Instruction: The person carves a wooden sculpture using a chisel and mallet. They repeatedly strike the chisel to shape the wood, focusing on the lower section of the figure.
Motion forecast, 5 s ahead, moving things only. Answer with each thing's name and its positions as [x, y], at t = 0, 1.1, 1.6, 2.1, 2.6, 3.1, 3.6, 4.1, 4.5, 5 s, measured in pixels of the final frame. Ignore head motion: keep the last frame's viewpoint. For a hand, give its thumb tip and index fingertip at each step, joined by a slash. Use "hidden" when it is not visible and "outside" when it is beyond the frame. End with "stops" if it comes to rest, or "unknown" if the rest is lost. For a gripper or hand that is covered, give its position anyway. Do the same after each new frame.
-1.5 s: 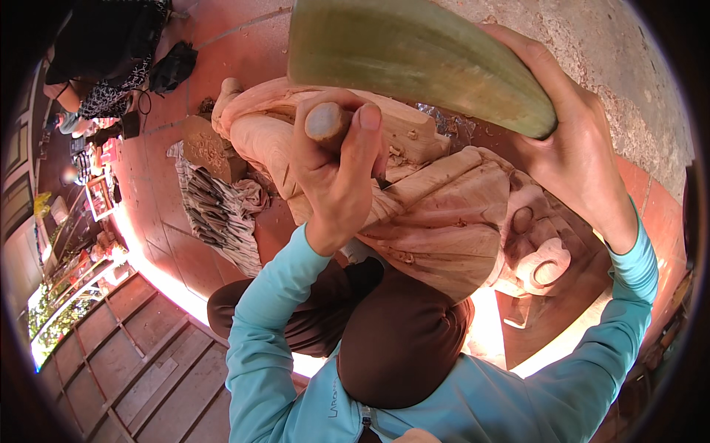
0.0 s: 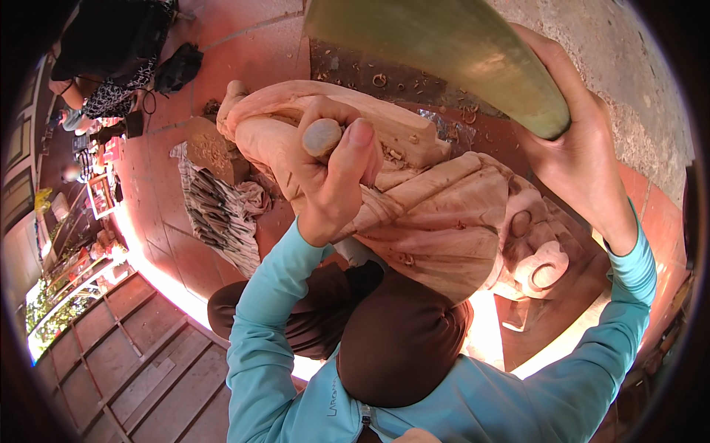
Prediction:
steel chisel with brown wooden handle: [328, 145] [336, 147] [283, 151] [323, 159] [245, 159] [477, 159] [473, 144] [470, 147] [466, 146] [461, 148]
green tapered club mallet: [444, 53] [422, 77] [424, 79] [424, 77] [435, 87] [592, 117] [593, 194] [587, 195] [586, 187] [584, 189]
left hand: [360, 119]/[357, 132] [370, 132]/[370, 130] [302, 108]/[306, 121] [363, 142]/[359, 139] [209, 141]/[209, 132] [540, 160]/[520, 146] [528, 126]/[506, 123] [520, 129]/[502, 128] [515, 126]/[495, 128] [512, 125]/[493, 127]
right hand: [518, 105]/[505, 32] [529, 135]/[491, 53] [518, 123]/[489, 51] [522, 128]/[487, 54] [507, 129]/[479, 64] [580, 142]/[574, 98] [573, 188]/[574, 163] [569, 194]/[566, 163] [572, 197]/[567, 163] [570, 201]/[566, 163]

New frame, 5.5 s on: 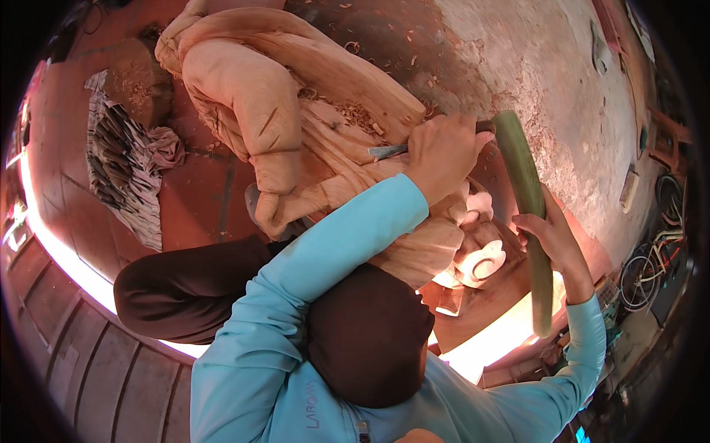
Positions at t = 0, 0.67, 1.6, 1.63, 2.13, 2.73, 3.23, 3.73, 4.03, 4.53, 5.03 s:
steel chisel with brown wooden handle: [429, 142] [422, 146] [430, 145] [431, 144] [428, 144] [423, 140] [422, 130] [409, 119] [404, 113] [424, 139] [417, 134]
green tapered club mallet: [532, 213] [526, 214] [526, 218] [526, 217] [527, 216] [532, 210] [541, 186] [538, 151] [551, 150] [538, 171] [543, 173]
left hand: [489, 137]/[468, 132] [490, 144]/[471, 133] [493, 149]/[477, 132] [492, 148]/[476, 131] [490, 144]/[472, 129] [492, 135]/[472, 122] [489, 109]/[467, 101] [477, 84]/[452, 71] [508, 80]/[477, 55] [502, 128]/[472, 121] [496, 117]/[470, 112]
right hand: [518, 216]/[518, 187] [514, 218]/[515, 181] [513, 222]/[516, 187] [513, 224]/[516, 189] [515, 225]/[516, 193] [519, 212]/[523, 176] [531, 193]/[530, 153] [523, 169]/[527, 116] [529, 179]/[539, 128] [524, 187]/[532, 145] [531, 186]/[538, 143]

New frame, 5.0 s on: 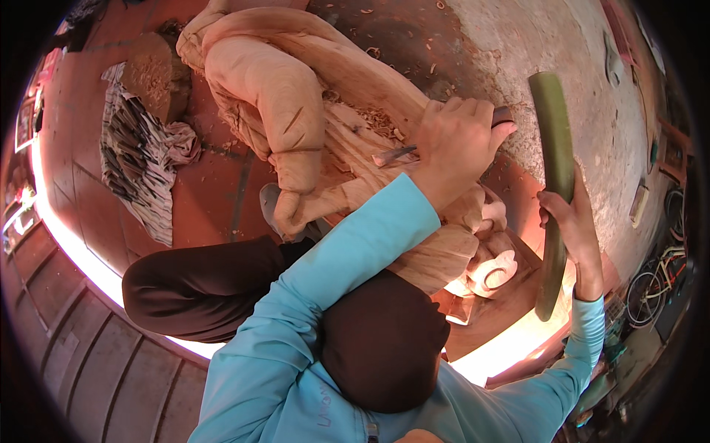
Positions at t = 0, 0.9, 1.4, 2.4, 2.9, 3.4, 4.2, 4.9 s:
steel chisel with brown wooden handle: [437, 141] [441, 143] [438, 135] [434, 119] [439, 130] [433, 123] [415, 114] [447, 181]
green tapered club mallet: [558, 185] [553, 190] [556, 177] [552, 136] [558, 158] [552, 156] [550, 130] [535, 154]
left hand: [514, 127]/[489, 121] [514, 130]/[493, 120] [508, 115]/[485, 110] [511, 92]/[489, 72] [514, 116]/[488, 109] [501, 100]/[480, 95] [473, 78]/[452, 57] [494, 228]/[501, 211]
right hand: [546, 197]/[553, 154] [541, 203]/[549, 158] [539, 190]/[549, 145] [538, 157]/[542, 106] [543, 172]/[547, 128] [540, 170]/[545, 124] [537, 147]/[540, 96] [532, 171]/[543, 142]

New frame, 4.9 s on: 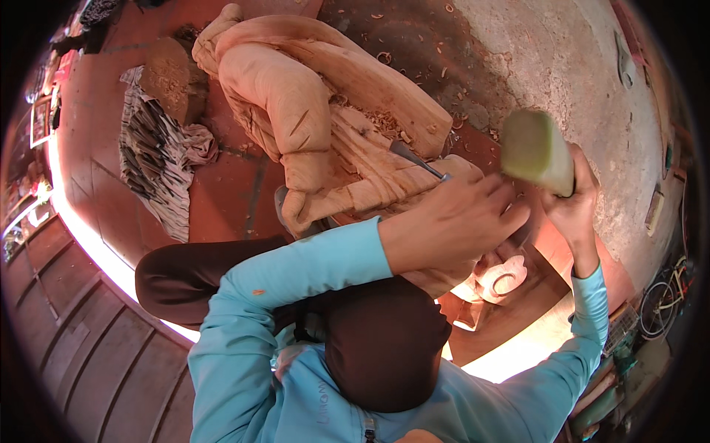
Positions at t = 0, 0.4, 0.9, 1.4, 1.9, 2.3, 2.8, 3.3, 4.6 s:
steel chisel with brown wooden handle: [453, 184] [421, 210] [415, 207] [411, 202] [405, 197] [407, 191] [411, 199] [413, 191] [402, 189]
green tapered club mallet: [544, 157] [539, 219] [540, 219] [540, 217] [534, 211] [553, 228] [549, 228] [553, 224] [556, 228]
left hand: [500, 232]/[507, 215] [464, 251]/[466, 241] [456, 243]/[454, 237] [449, 243]/[446, 236] [447, 232]/[445, 229] [449, 231]/[450, 224] [456, 240]/[461, 232] [459, 227]/[453, 221] [443, 230]/[445, 219]
right hand: [541, 174]/[551, 144] [535, 157]/[545, 170] [549, 167]/[550, 187] [554, 169]/[553, 193] [542, 164]/[539, 174] [546, 166]/[558, 191] [549, 157]/[560, 179] [543, 159]/[553, 176] [536, 167]/[549, 193]

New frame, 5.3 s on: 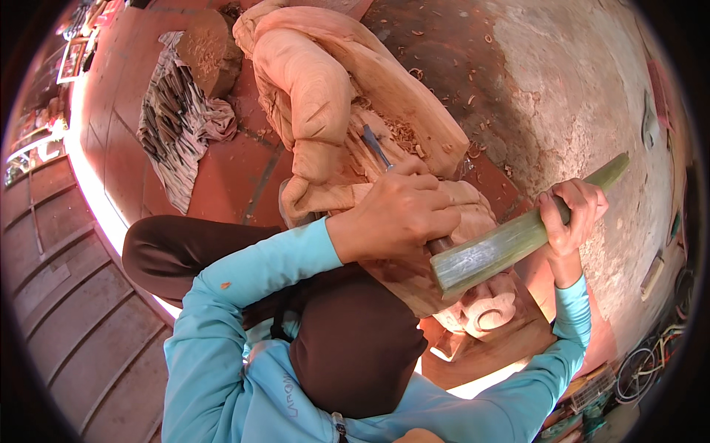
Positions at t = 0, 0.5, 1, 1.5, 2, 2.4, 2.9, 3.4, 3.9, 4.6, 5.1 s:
steel chisel with brown wooden handle: [401, 182] [402, 192] [395, 179] [392, 166] [400, 191] [395, 181] [390, 174] [390, 172] [387, 164] [405, 197] [400, 193]
green tapered club mallet: [525, 234] [547, 273] [522, 236] [516, 217] [539, 274] [522, 231] [523, 215] [542, 247] [529, 233] [531, 263] [533, 238]
left hand: [439, 237]/[437, 228] [434, 248]/[441, 236] [422, 230]/[434, 220] [432, 216]/[434, 209] [437, 243]/[443, 235] [426, 234]/[433, 224] [422, 226]/[425, 220] [418, 222]/[422, 220] [419, 214]/[424, 209] [443, 251]/[451, 240] [434, 241]/[446, 231]
right hand: [540, 201]/[541, 198] [544, 210]/[555, 229] [537, 200]/[534, 199] [533, 198]/[537, 185] [541, 212]/[552, 223] [542, 191]/[540, 189] [545, 179]/[550, 186] [526, 174]/[538, 192] [524, 186]/[529, 184] [535, 185]/[541, 206] [532, 188]/[537, 186]

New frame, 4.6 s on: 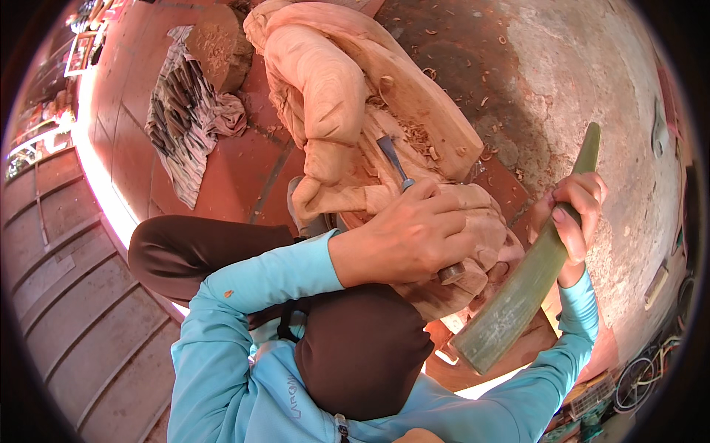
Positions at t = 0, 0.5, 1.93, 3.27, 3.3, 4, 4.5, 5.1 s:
steel chisel with brown wooden handle: [415, 198] [411, 194] [397, 164] [407, 183] [406, 184] [404, 179] [398, 163] [496, 142]
green tapered club mallet: [539, 268] [542, 243] [520, 204] [548, 257] [546, 257] [547, 254] [537, 237] [606, 142]
left hand: [452, 254]/[461, 243] [443, 244]/[456, 235] [436, 215]/[439, 207] [442, 236]/[449, 229] [442, 236]/[448, 229] [434, 233]/[434, 227] [433, 214]/[436, 209] [564, 172]/[560, 145]
right hand: [546, 190]/[552, 212] [542, 192]/[548, 191] [544, 175]/[548, 174] [546, 188]/[550, 202] [544, 190]/[552, 206] [539, 186]/[556, 196] [537, 178]/[544, 176] [588, 160]/[596, 133]

